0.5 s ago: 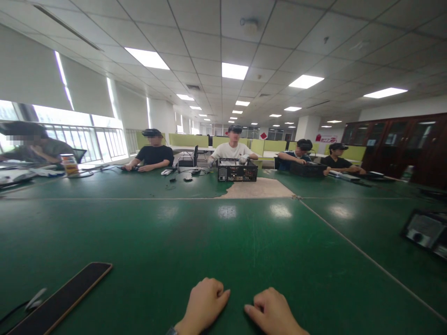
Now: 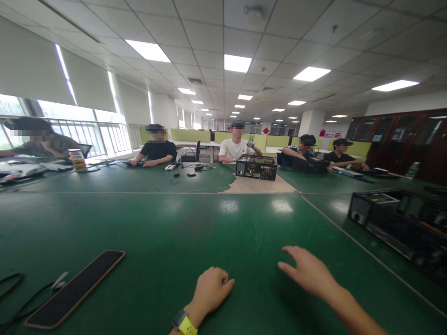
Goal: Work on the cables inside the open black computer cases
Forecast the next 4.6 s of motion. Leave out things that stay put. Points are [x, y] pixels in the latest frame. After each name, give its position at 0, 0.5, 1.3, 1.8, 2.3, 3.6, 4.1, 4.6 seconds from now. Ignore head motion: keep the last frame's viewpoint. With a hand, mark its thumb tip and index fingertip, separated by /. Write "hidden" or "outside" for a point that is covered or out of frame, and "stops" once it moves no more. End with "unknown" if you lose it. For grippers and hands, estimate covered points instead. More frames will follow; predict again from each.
open black computer case with round fan: [402, 230] [365, 256] [270, 254] [250, 247] [248, 246] [252, 246] [251, 246] [248, 247]
left hand: [232, 280]/[224, 293] [233, 277]/[221, 289] [251, 224]/[248, 226] [235, 227]/[232, 223] [238, 235]/[236, 232] [243, 247]/[241, 240] [245, 246]/[243, 240] [238, 247]/[240, 241]
right hand: [282, 263]/[283, 251] [323, 239]/[331, 241] [263, 226]/[268, 235] [229, 246]/[229, 235] [247, 244]/[245, 238] [255, 251]/[254, 243] stops

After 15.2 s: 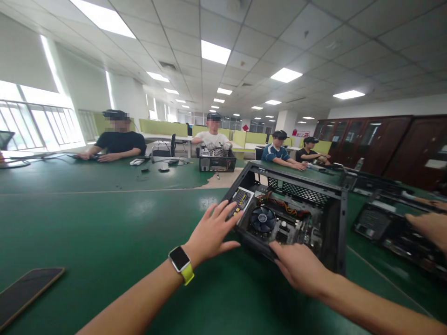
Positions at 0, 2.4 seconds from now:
open black computer case with blue-label fan: [290, 220] [232, 247]
left hand: [238, 244]/[242, 213] [232, 252]/[233, 244]
right hand: [280, 258]/[274, 253] [250, 249]/[243, 247]

